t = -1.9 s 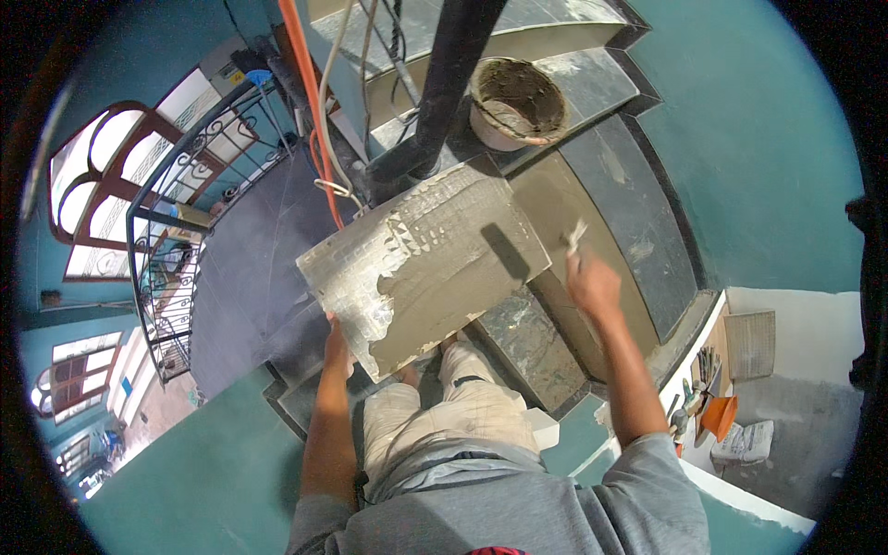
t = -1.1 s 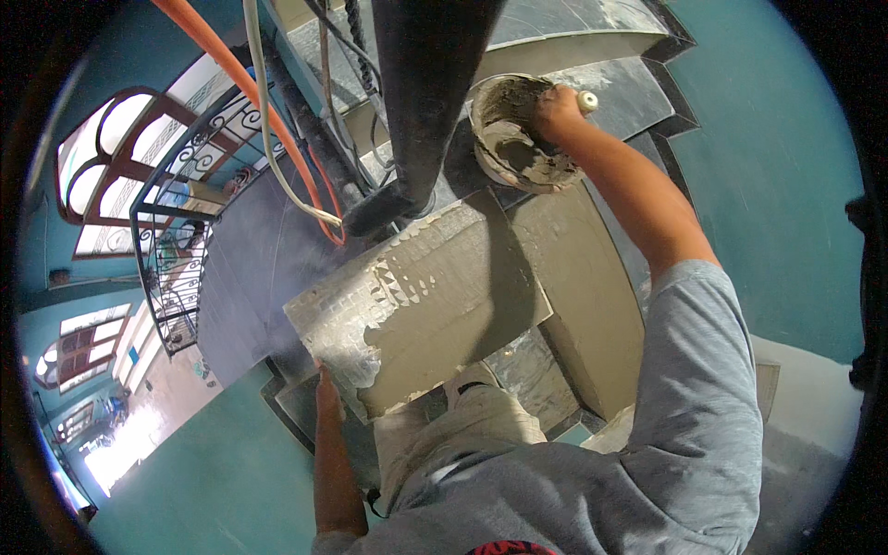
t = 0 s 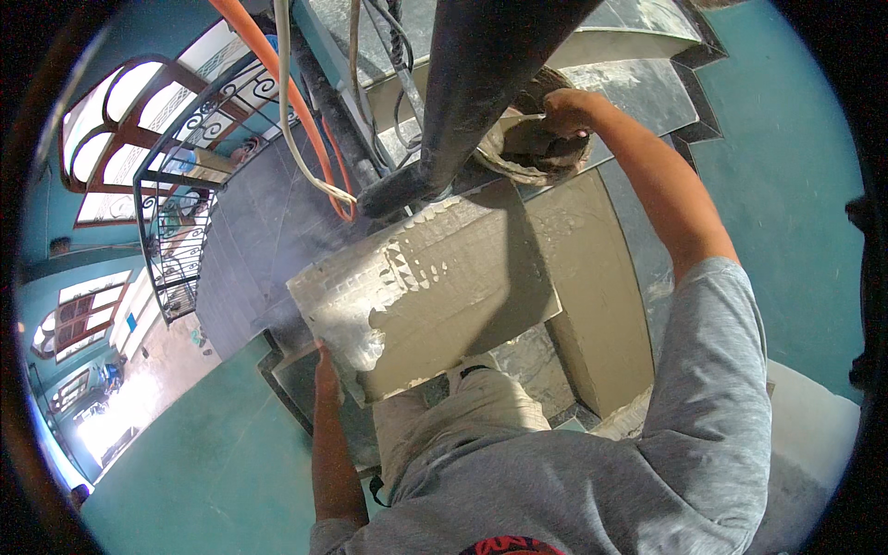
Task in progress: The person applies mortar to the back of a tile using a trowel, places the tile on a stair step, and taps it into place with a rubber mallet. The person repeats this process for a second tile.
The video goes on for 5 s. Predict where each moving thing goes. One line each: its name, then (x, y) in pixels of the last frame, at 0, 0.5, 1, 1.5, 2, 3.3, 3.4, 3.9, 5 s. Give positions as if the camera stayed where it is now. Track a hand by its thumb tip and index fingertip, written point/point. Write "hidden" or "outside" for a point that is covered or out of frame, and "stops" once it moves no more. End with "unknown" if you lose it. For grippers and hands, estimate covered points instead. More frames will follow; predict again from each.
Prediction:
wooden-handled trowel: (552, 135) (556, 133) (557, 132) (536, 110) (561, 213) (489, 279) (436, 286) (351, 310) (362, 283)
left hand: (319, 341)/(339, 341) (321, 341)/(330, 343) (318, 338)/(329, 341) (319, 339)/(327, 337) (327, 333)/(339, 342) (330, 337)/(346, 342) (333, 337)/(351, 343) (352, 348)/(353, 339) (353, 351)/(349, 339)
right hand: (556, 125)/(566, 127) (543, 108)/(544, 100) (545, 111)/(549, 97) (561, 104)/(569, 107) (583, 259)/(582, 257) (491, 303)/(486, 317) (451, 312)/(448, 331) (360, 332)/(373, 343) (390, 304)/(406, 300)

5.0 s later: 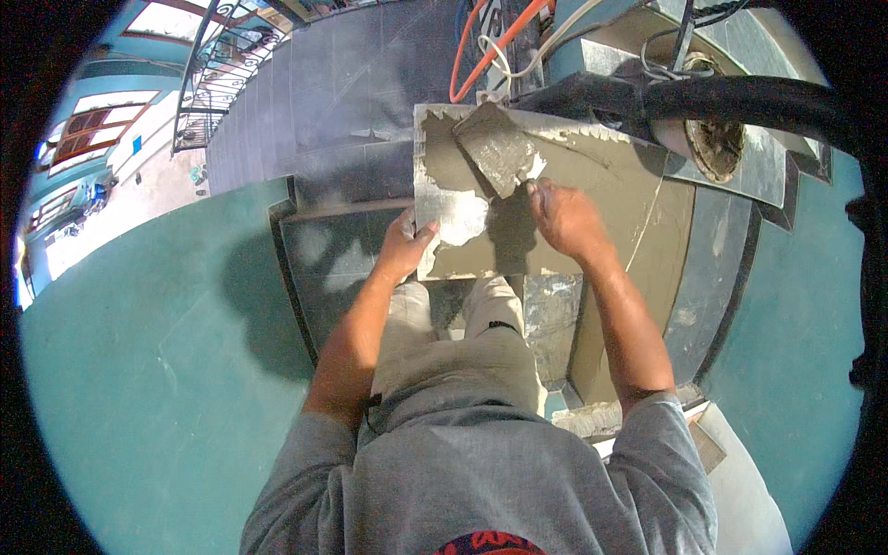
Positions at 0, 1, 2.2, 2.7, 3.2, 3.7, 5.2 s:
wooden-handled trowel: (505, 157) (504, 178) (647, 211) (617, 192) (520, 174) (456, 199) (487, 252)
left hand: (437, 224)/(433, 210) (437, 238)/(434, 225) (423, 237)/(423, 230) (425, 232)/(429, 229) (425, 233)/(432, 233) (421, 226)/(434, 225) (420, 209)/(431, 218)
right hand: (530, 193)/(539, 198) (512, 220)/(524, 225) (643, 229)/(641, 235) (620, 216)/(609, 228) (523, 205)/(520, 219) (476, 228)/(485, 239) (531, 256)/(542, 247)

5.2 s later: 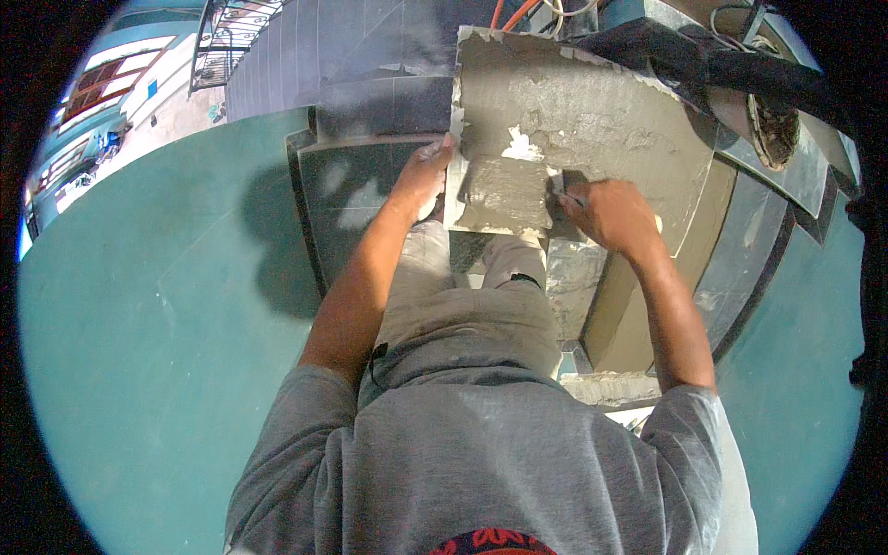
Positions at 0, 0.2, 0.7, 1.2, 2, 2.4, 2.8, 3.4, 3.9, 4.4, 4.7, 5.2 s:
large rectangular mortar-coated tile: (576, 146) (574, 139) (578, 139) (577, 146) (575, 143) (571, 145) (567, 139) (561, 137) (557, 139) (561, 145) (571, 142) (576, 142)
wooden-handled trowel: (520, 194) (523, 193) (574, 169) (485, 211) (550, 172) (624, 192) (656, 210) (707, 215) (708, 197) (615, 156) (509, 170) (473, 237)
left hand: (451, 140)/(462, 151) (448, 132)/(463, 146) (442, 134)/(456, 142) (449, 132)/(464, 136) (441, 129)/(457, 139) (437, 132)/(444, 142) (426, 125)/(426, 128) (420, 127)/(419, 127) (411, 126)/(416, 124) (420, 124)/(422, 127) (434, 120)/(441, 124) (446, 121)/(461, 133)
right hand: (569, 206)/(580, 198) (556, 237)/(567, 224) (569, 221)/(581, 230) (485, 259)/(501, 264) (546, 221)/(557, 227) (619, 229)/(622, 238) (648, 245)/(649, 249) (697, 237)/(691, 241) (711, 219)/(705, 227) (623, 188)/(615, 202) (536, 203)/(543, 209) (502, 274)/(515, 269)

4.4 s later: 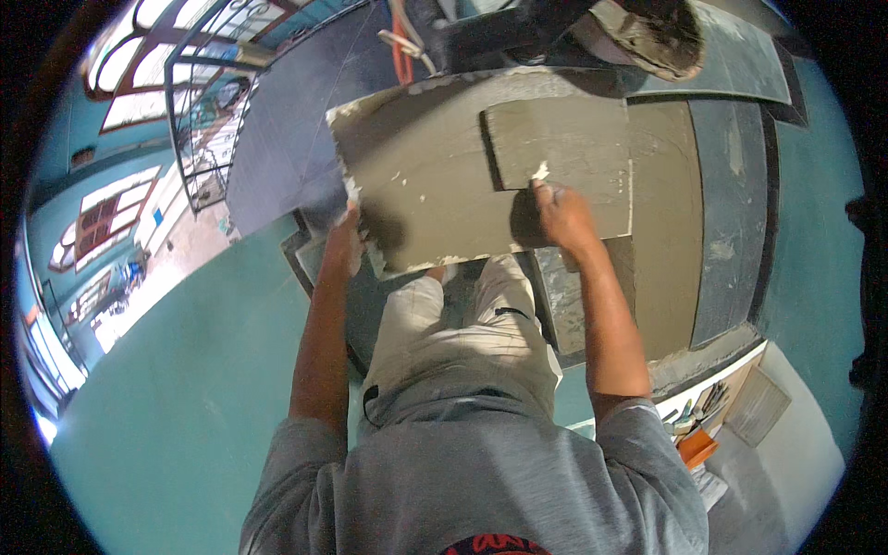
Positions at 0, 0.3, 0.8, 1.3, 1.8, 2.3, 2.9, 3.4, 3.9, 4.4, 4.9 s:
wooden-handled trowel: (522, 155) (424, 218) (429, 285) (431, 187) (424, 255) (462, 239) (430, 295) (551, 234) (564, 256) (607, 246) (650, 219)
left hand: (352, 206)/(362, 205) (359, 199)/(372, 197) (367, 196)/(386, 200) (364, 191)/(387, 192) (365, 191)/(387, 195) (363, 192)/(380, 194) (361, 193)/(376, 191) (355, 191)/(369, 192) (347, 193)/(362, 192) (344, 195)/(352, 189) (338, 197)/(346, 196)
right hand: (539, 182)/(546, 198) (455, 237)/(473, 237) (464, 309)/(477, 301) (469, 205)/(478, 197) (462, 255)/(478, 246) (479, 280)/(498, 273) (458, 327)/(473, 323) (540, 283)/(552, 289) (540, 295)/(548, 303) (591, 281)/(594, 290) (653, 249)/(652, 256)

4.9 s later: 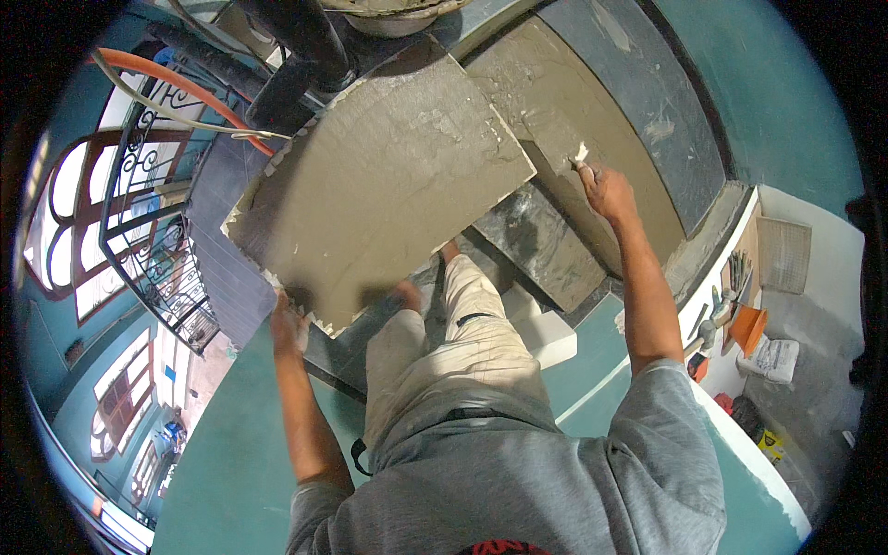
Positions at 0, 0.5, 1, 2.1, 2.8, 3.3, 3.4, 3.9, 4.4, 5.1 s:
large rectangular mortar-coated tile: (382, 180) (378, 184) (380, 188) (375, 195) (378, 200) (379, 197) (382, 193) (377, 189) (372, 186) (366, 197)
wooden-handled trowel: (558, 144) (534, 87) (519, 89) (461, 99) (503, 83) (505, 157) (505, 185) (396, 222) (309, 213) (325, 298)
left hand: (278, 289)/(288, 283) (282, 294)/(291, 288) (280, 296)/(291, 290) (275, 304)/(289, 299) (280, 300)/(293, 293) (284, 294)/(296, 286) (282, 292)/(294, 288) (291, 283)/(305, 273) (296, 273)/(315, 267) (292, 284)/(317, 273)
right hand: (576, 170)/(583, 177) (559, 105)/(565, 111) (547, 105)/(556, 113) (496, 107)/(485, 85) (545, 103)/(549, 101) (545, 156)/(556, 156) (547, 186)/(552, 186) (427, 249)/(440, 259) (332, 230)/(350, 233) (372, 289)/(381, 275)

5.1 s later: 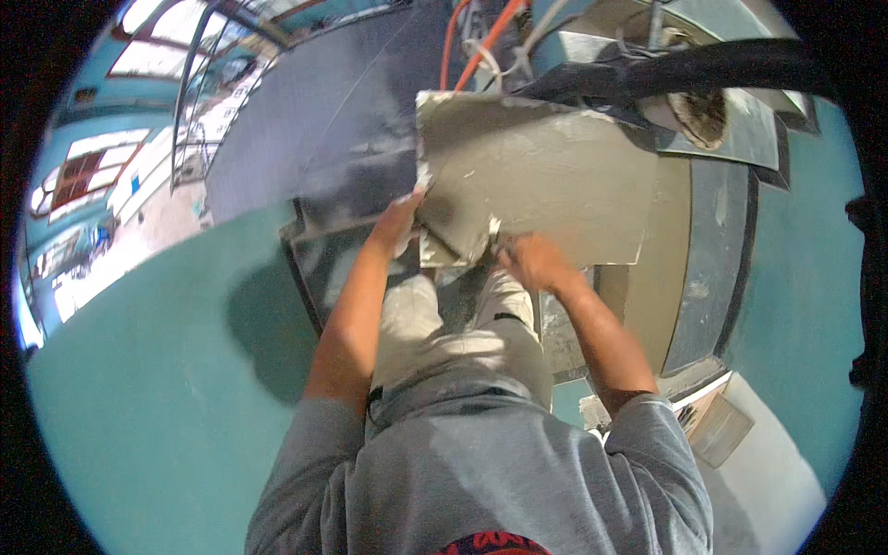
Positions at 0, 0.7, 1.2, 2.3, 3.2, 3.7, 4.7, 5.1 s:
large rectangular mortar-coated tile: (534, 180) (523, 175) (521, 177) (577, 197) (579, 195) (565, 185) (561, 196) (568, 198)
wooden-handled trowel: (465, 226) (723, 124) (713, 96) stops
left hand: (415, 188)/(432, 197) (397, 181)/(408, 187) (397, 180)/(406, 183) (382, 192)/(397, 195) (403, 168)/(414, 178) (389, 152)/(398, 164) (409, 179)/(435, 176) (416, 167)/(442, 170)
right hand: (500, 249)/(506, 243) (704, 138)/(704, 150) (661, 266)/(662, 267) (680, 201)/(673, 172) (680, 181)/(666, 172) (676, 183)/(664, 174) (674, 184)/(665, 173) (677, 193)/(672, 179)

